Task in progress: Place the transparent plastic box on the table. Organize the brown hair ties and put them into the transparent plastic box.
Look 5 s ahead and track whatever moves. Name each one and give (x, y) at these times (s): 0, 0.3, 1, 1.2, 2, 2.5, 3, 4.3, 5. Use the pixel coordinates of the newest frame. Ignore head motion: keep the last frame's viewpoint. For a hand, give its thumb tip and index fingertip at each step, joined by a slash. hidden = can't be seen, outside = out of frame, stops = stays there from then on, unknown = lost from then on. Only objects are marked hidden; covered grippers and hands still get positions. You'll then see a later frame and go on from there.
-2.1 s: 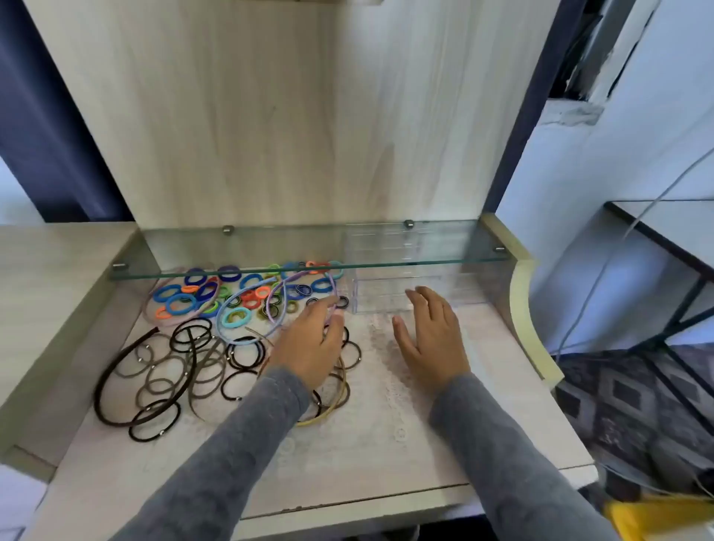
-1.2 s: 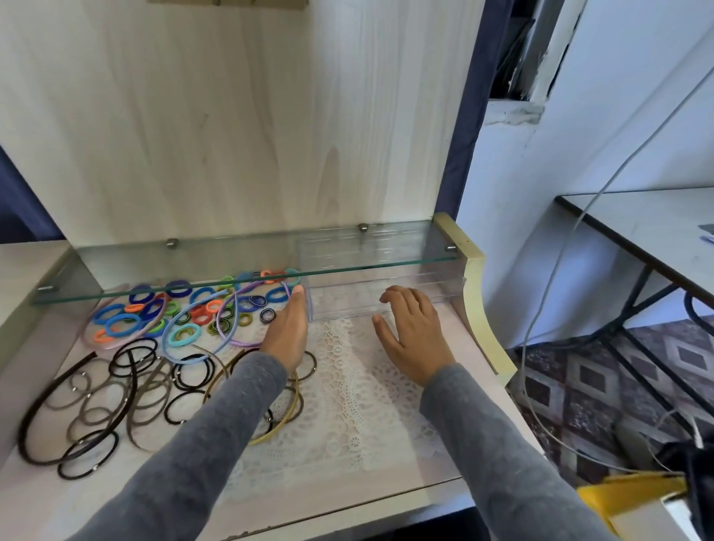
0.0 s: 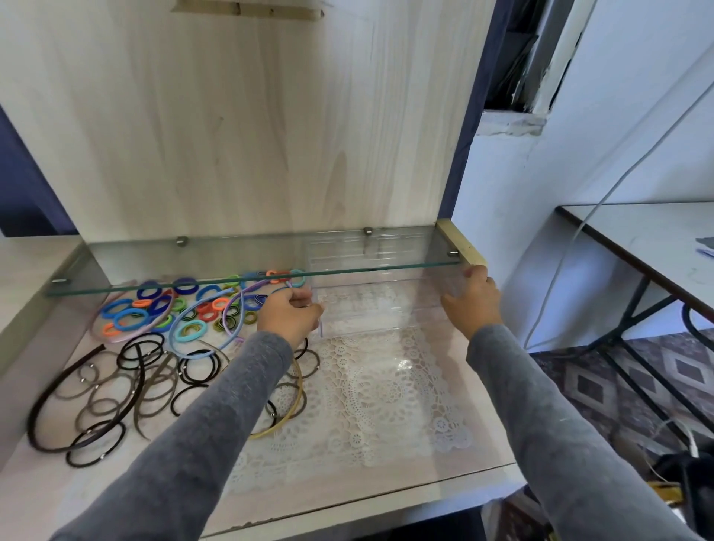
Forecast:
transparent plastic box: (388, 309) (392, 322) (400, 351) (398, 357) (397, 352) stops
tan headband: (136, 407) (136, 407) (136, 407) (136, 407) (136, 407) (136, 407) (145, 386) (166, 318) (171, 338)
mustard yellow headband: (298, 399) (298, 399) (298, 399) (298, 399) (298, 399) (298, 399) (239, 426) (237, 297) (198, 329)
left hand: (318, 306)/(311, 294) (321, 321)/(314, 305) (323, 355)/(317, 338) (324, 358)/(319, 342) (315, 341)/(315, 319) (224, 377)/(231, 362) (187, 426)/(178, 424) (151, 322)/(170, 319) (166, 294)/(180, 297)
right hand: (449, 294)/(466, 273) (457, 302)/(475, 283) (466, 340)/(482, 317) (461, 348)/(477, 328) (445, 333)/(468, 315) (289, 357)/(288, 335) (226, 447)/(244, 423) (242, 307)/(243, 312) (176, 294)/(175, 301)

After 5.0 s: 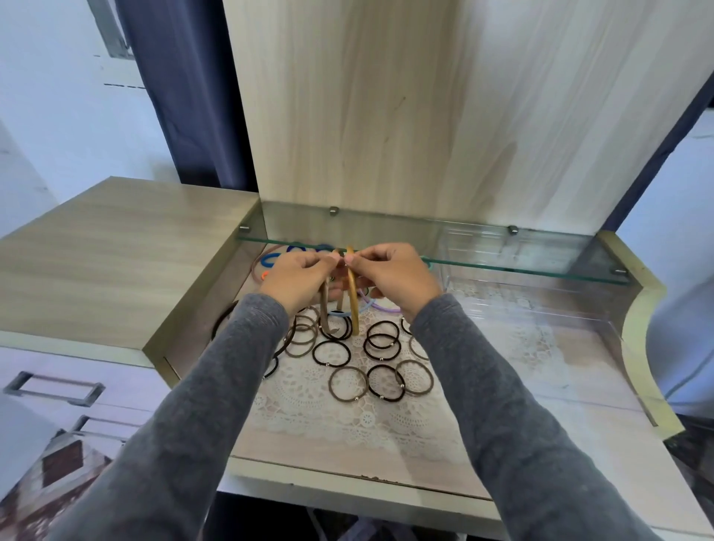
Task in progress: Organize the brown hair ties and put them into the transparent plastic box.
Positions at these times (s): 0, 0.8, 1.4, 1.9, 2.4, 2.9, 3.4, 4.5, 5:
tan headband: (325, 296) (320, 290) (231, 276) (210, 283) (225, 283) (225, 278) (279, 279) (302, 285) (323, 281)
mustard yellow headband: (353, 292) (334, 287) (254, 281) (237, 286) (249, 288) (248, 283) (297, 279) (313, 286) (331, 283)
dark brown headband: (216, 326) (216, 326) (216, 326) (252, 357) (272, 345) (276, 313) (306, 265) (314, 279) (333, 277)
left hand: (336, 255)/(346, 261) (328, 248)/(343, 258) (243, 244)/(253, 243) (220, 249)/(230, 246) (235, 250)/(244, 248) (234, 246)/(246, 243) (290, 248)/(296, 244) (297, 242)/(319, 247) (315, 236)/(336, 245)
right hand: (347, 257)/(345, 264) (363, 241)/(358, 258) (303, 331)/(282, 326) (313, 326)/(300, 323) (306, 338)/(302, 326) (308, 320)/(301, 316) (304, 248)/(299, 245) (309, 256)/(320, 242) (317, 259)/(341, 238)

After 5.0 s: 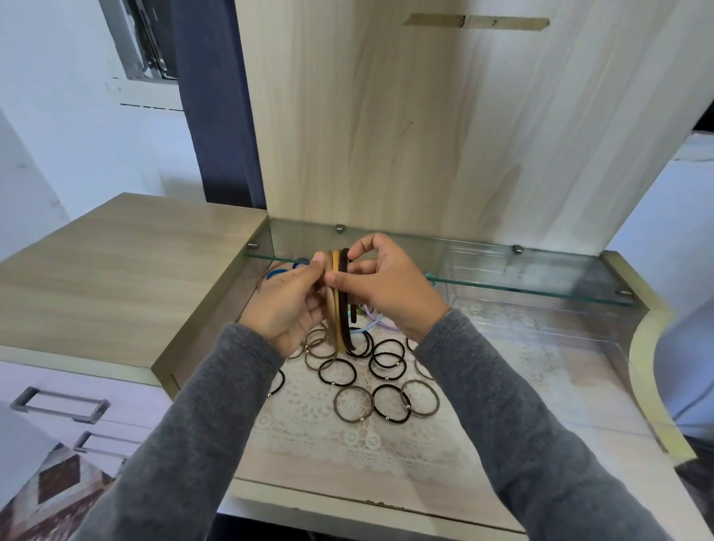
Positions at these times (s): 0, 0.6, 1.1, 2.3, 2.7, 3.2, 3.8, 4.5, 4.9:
tan headband: (331, 301) (425, 287) (572, 331) (580, 364) (577, 372) (579, 377) (585, 375) (579, 376) (579, 375)
mustard yellow headband: (338, 301) (433, 293) (575, 336) (583, 370) (579, 378) (581, 381) (586, 379) (580, 380) (580, 379)
dark brown headband: (345, 301) (441, 294) (579, 338) (586, 376) (582, 381) stops
left hand: (325, 256)/(345, 265) (437, 292)/(424, 288) (470, 295)/(487, 306) (503, 335)/(506, 326) (503, 344)/(501, 339) (508, 357)/(504, 340) (514, 395)/(514, 394) (498, 384)/(502, 350) (495, 374)/(506, 344)
right hand: (326, 280)/(350, 259) (441, 245)/(458, 228) (575, 313)/(586, 306) (568, 376)/(572, 363) (577, 375)/(566, 365) (580, 374)/(566, 364) (587, 375)/(567, 365) (588, 378)/(569, 370) (587, 378)/(572, 375)

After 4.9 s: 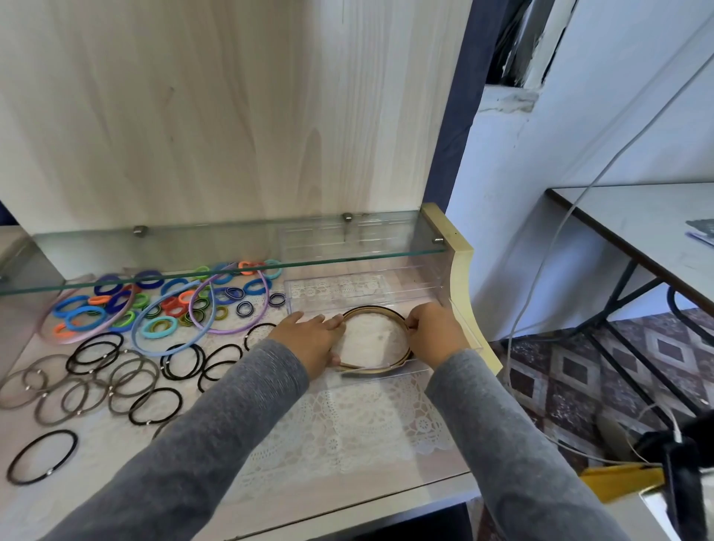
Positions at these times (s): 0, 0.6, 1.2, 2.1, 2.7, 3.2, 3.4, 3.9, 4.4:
tan headband: (404, 328) (378, 315) (417, 313) (439, 326) stops
mustard yellow headband: (406, 331) (379, 313) (419, 310) (442, 329) stops
dark brown headband: (409, 334) (379, 308) (421, 306) (445, 328) stops
brown hair tie: (262, 400) (262, 400) (262, 400) (262, 400) (262, 400) (257, 397) (244, 397) (180, 441) (174, 442)
left hand: (338, 349)/(348, 315) (334, 336)/(327, 306) (332, 339)/(326, 307) (161, 386)/(180, 363) (164, 463)/(167, 446) (167, 468)/(169, 464) (131, 443)/(141, 424) (124, 436)/(134, 420) (126, 430)/(126, 422)
right hand: (418, 326)/(409, 326) (383, 314)/(381, 319) (433, 314)/(429, 326) (240, 392)/(230, 374) (253, 421)/(260, 407) (255, 422)/(258, 415) (248, 413)/(247, 410) (197, 448)/(195, 447) (212, 435)/(208, 426)

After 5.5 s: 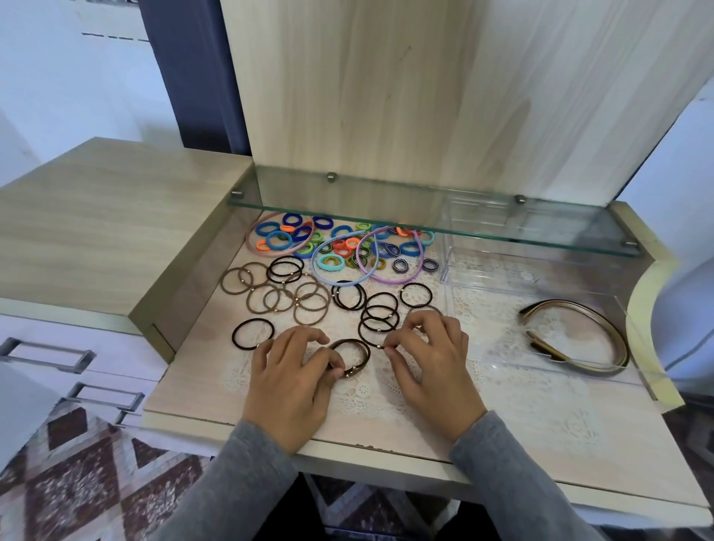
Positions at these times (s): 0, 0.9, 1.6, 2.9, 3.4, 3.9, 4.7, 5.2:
light brown hair tie: (349, 357) (349, 357) (349, 357) (347, 357) (360, 302) (355, 304) (357, 307) (360, 307)
brown hair tie: (349, 357) (349, 357) (349, 357) (347, 357) (360, 302) (355, 304) (357, 307) (360, 307)
dark brown hair tie: (350, 356) (350, 356) (350, 356) (347, 357) (360, 303) (354, 305) (357, 307) (360, 307)
dark brown hair tie: (349, 356) (348, 354) (348, 354) (347, 357) (360, 303) (354, 305) (357, 307) (360, 307)
dark brown hair tie: (253, 334) (253, 333) (349, 352) (347, 357) (360, 302) (355, 304) (357, 306) (361, 306)
left hand: (331, 370)/(333, 367) (246, 354)/(242, 352) (334, 361)/(335, 361) (305, 325)/(306, 295) (319, 292)/(335, 301) (340, 291)/(364, 294) (350, 301)/(369, 292) (359, 308)/(375, 302)
right hand: (391, 347)/(388, 344) (377, 341)/(366, 339) (386, 345)/(373, 339) (360, 369)/(361, 362) (357, 322)/(364, 313) (352, 324)/(357, 311) (358, 320)/(359, 314) (360, 319)/(363, 318)

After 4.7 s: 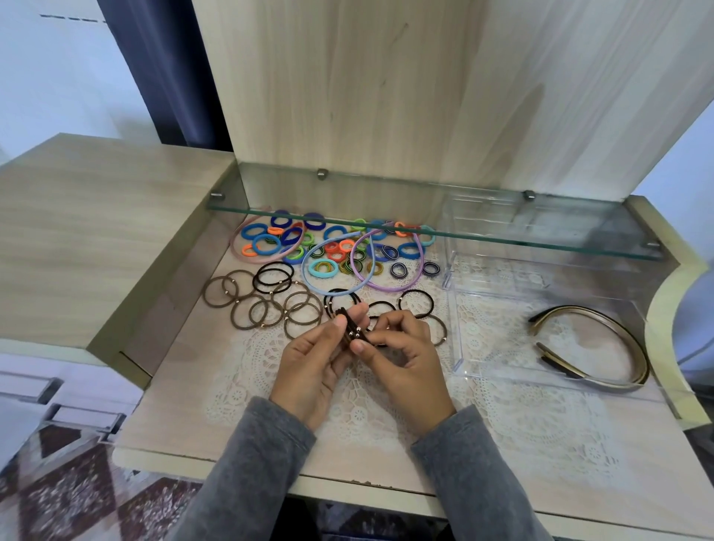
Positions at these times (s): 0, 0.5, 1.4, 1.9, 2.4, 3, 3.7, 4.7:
light brown hair tie: (350, 326) (354, 326) (353, 333) (344, 328) (393, 309) (479, 315) (478, 338) (477, 351)
brown hair tie: (350, 326) (354, 326) (353, 333) (344, 328) (393, 309) (479, 315) (478, 338) (477, 351)
dark brown hair tie: (350, 326) (354, 326) (353, 333) (344, 328) (393, 309) (479, 315) (478, 338) (477, 351)
dark brown hair tie: (350, 326) (354, 326) (353, 333) (344, 328) (393, 309) (479, 315) (477, 338) (477, 351)
dark brown hair tie: (350, 326) (354, 326) (353, 333) (344, 328) (393, 309) (478, 315) (477, 338) (476, 351)
left hand: (343, 320)/(364, 308) (353, 328)/(370, 320) (337, 319)/(363, 312) (307, 308)/(362, 310) (383, 287)/(387, 301) (480, 290)/(467, 312) (472, 321)/(465, 316) (490, 324)/(464, 323)
right hand: (352, 340)/(353, 332) (354, 339)/(357, 337) (361, 332)/(357, 331) (346, 348)/(346, 339) (409, 325)/(404, 315) (497, 341)/(506, 340) (478, 358)/(484, 367) (521, 328)/(500, 339)

